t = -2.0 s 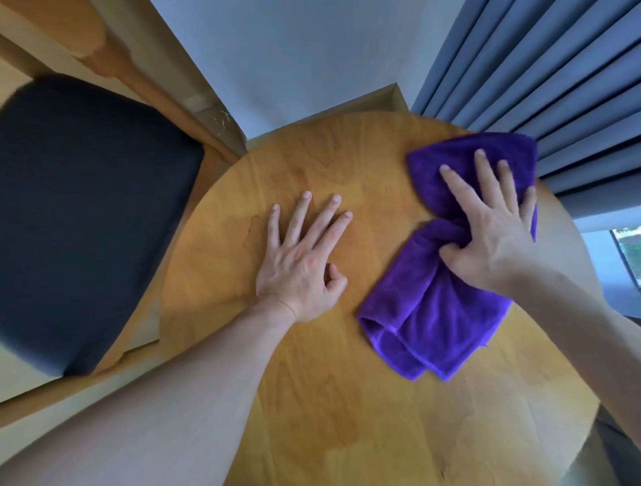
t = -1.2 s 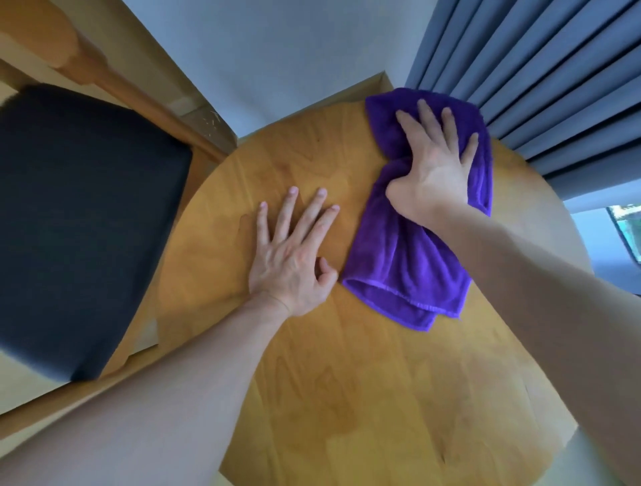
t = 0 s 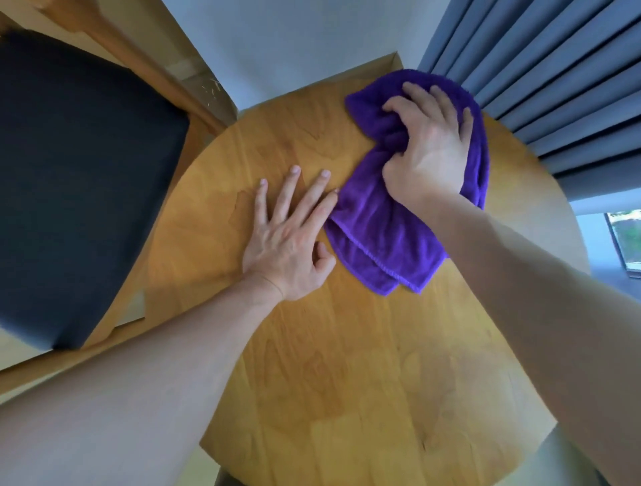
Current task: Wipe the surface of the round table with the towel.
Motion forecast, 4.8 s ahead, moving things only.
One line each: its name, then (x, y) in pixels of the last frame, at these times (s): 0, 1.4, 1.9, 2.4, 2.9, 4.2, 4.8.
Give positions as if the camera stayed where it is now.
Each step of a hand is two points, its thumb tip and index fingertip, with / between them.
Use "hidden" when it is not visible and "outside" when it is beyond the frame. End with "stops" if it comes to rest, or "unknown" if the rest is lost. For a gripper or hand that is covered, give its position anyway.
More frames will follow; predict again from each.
purple towel: (409, 180) (401, 221) (377, 196) (337, 190) (346, 200) (338, 286) (304, 264)
left hand: (320, 248)/(330, 193) (321, 247)/(324, 190) (290, 231)/(261, 178) (283, 230)/(261, 181) (286, 225)/(260, 180) (248, 259)/(219, 217) (244, 262)/(221, 224)
right hand: (406, 158)/(388, 111) (394, 216)/(372, 160) (371, 207)/(338, 154) (302, 182)/(268, 125) (314, 196)/(276, 140) (318, 281)/(280, 237) (288, 268)/(250, 210)

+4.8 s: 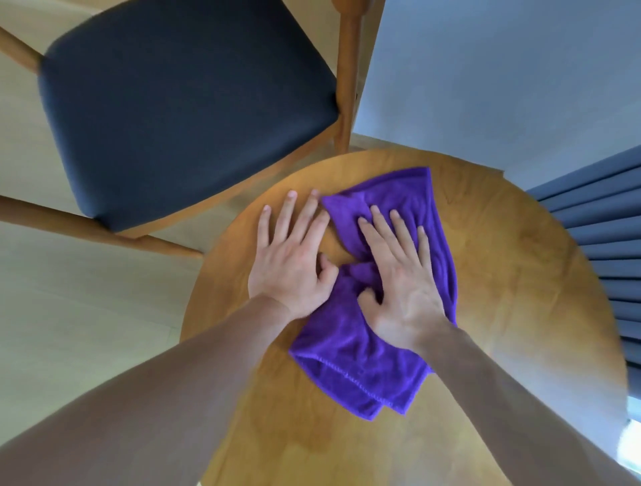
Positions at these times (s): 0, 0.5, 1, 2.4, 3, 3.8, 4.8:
purple towel: (381, 293) (376, 264) (378, 309) (351, 312) (361, 352) (362, 318) (335, 279)
left hand: (323, 256)/(322, 213) (326, 253)/(321, 205) (294, 281)/(302, 227) (279, 280)/(277, 233) (282, 281)/(275, 229) (284, 339)/(274, 284) (278, 335)/(275, 282)
right hand: (365, 287)/(364, 220) (350, 203)/(340, 165) (347, 271)/(351, 224) (327, 297)/(309, 240) (331, 343)/(316, 280) (331, 296)/(315, 243) (294, 264)/(256, 228)

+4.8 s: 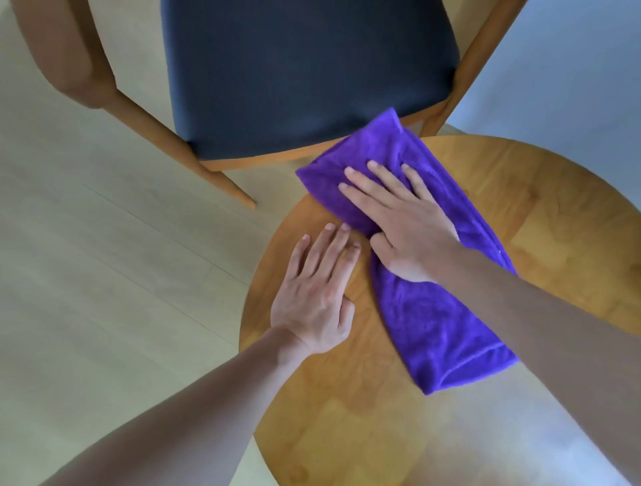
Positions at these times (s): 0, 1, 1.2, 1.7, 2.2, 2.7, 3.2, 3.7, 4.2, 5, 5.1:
purple towel: (416, 256) (422, 246) (416, 251) (409, 261) (380, 268) (397, 303) (381, 312) (366, 289) (382, 309) (358, 303) (360, 303)
left hand: (343, 294)/(351, 244) (343, 293)/(349, 244) (344, 294)/(350, 243) (314, 352)/(315, 295) (314, 351)/(312, 295) (315, 349)/(312, 295) (314, 351)/(312, 299) (312, 352)/(304, 296) (347, 378)/(306, 334) (342, 377)/(300, 336) (342, 376)/(298, 336)
right hand: (380, 230)/(347, 186) (369, 204)/(353, 162) (380, 226)/(376, 182) (380, 241)/(376, 195) (325, 246)/(305, 204) (355, 302)/(319, 265) (337, 291)/(324, 247) (311, 253)/(299, 211) (331, 301)/(306, 259) (305, 314)/(260, 301) (293, 309)/(249, 294)

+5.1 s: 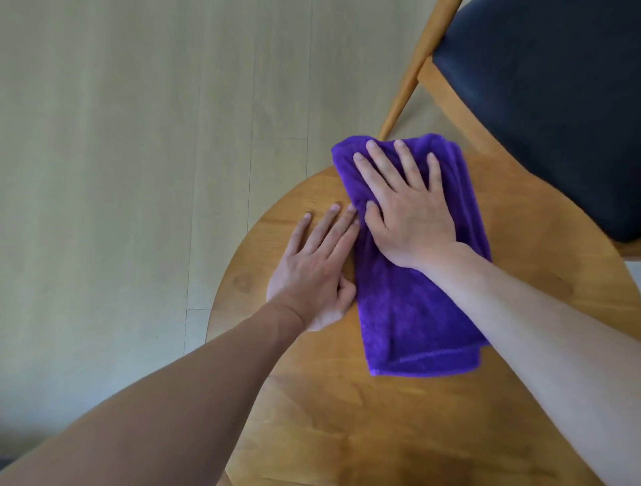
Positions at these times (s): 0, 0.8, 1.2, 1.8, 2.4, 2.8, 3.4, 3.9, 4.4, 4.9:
purple towel: (413, 256) (376, 265) (369, 270) (370, 273) (350, 295) (314, 315) (288, 305) (319, 252) (330, 269) (305, 320)
left hand: (341, 275)/(350, 220) (292, 302)/(304, 249) (292, 302)/(302, 248) (293, 299)/(306, 245) (259, 275)/(284, 235) (325, 143)/(369, 116) (396, 213)/(451, 184) (397, 206)/(448, 181) (395, 220)/(449, 231) (403, 229)/(461, 242)
right hand: (374, 201)/(365, 156) (328, 237)/(323, 188) (327, 244)/(314, 197) (336, 244)/(322, 198) (321, 270)/(325, 223) (276, 291)/(290, 248) (254, 279)/(287, 247) (327, 209)/(372, 242) (354, 245)/(402, 285) (326, 307)/(361, 356)

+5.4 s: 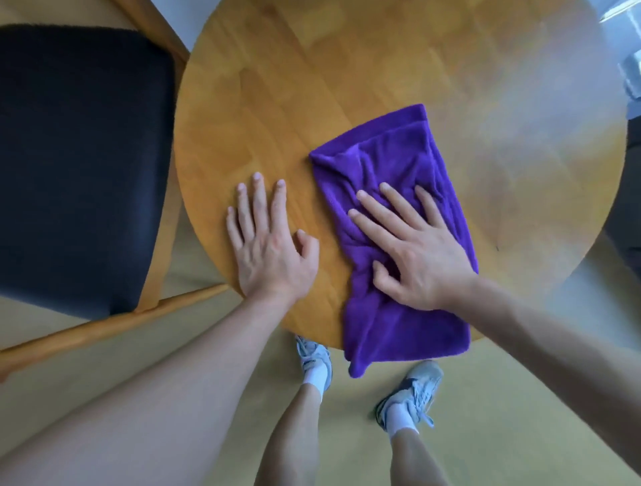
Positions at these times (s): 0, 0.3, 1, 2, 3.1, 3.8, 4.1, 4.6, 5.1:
purple towel: (399, 240) (419, 255) (448, 275) (532, 236) (491, 155) (475, 150) (465, 152) (418, 176) (382, 107)
left hand: (297, 236)/(273, 181) (296, 236)/(271, 184) (404, 207)/(412, 140) (397, 209)/(406, 143) (395, 208)/(402, 144) (402, 206)/(405, 149) (323, 141)/(325, 80) (318, 138)/(317, 78) (318, 143)/(318, 82)
right hand: (377, 260)/(359, 207) (392, 238)/(430, 194) (418, 279)/(447, 223) (516, 225)/(564, 180) (485, 169)/(455, 107) (441, 173)/(451, 115) (437, 165)/(454, 109) (416, 188)/(386, 131) (377, 122)/(354, 67)

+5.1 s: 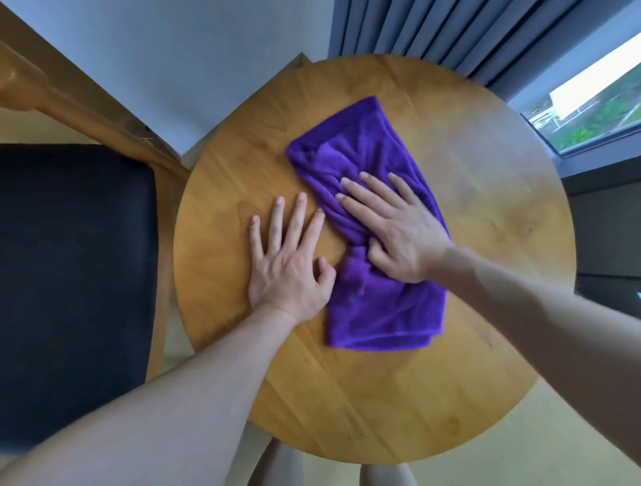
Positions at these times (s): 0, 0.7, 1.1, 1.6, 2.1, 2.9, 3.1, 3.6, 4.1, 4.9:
purple towel: (376, 228) (372, 228) (403, 285) (434, 208) (483, 231) (482, 186) (469, 180) (506, 198) (496, 181) (435, 155)
left hand: (320, 263)/(314, 207) (317, 263)/(314, 206) (314, 263)/(310, 215) (313, 262)/(311, 206) (310, 263)/(309, 208) (403, 225)/(411, 168) (404, 227)/(412, 169) (403, 224)/(409, 168) (404, 225)/(411, 169) (317, 201)/(304, 147)
right hand: (373, 242)/(346, 192) (377, 239)/(351, 189) (391, 307)/(368, 256) (407, 202)/(440, 154) (469, 215)/(508, 174) (464, 177)/(475, 120) (451, 180)/(453, 123) (493, 194)/(496, 143) (481, 181)/(476, 120) (423, 133)/(458, 93)

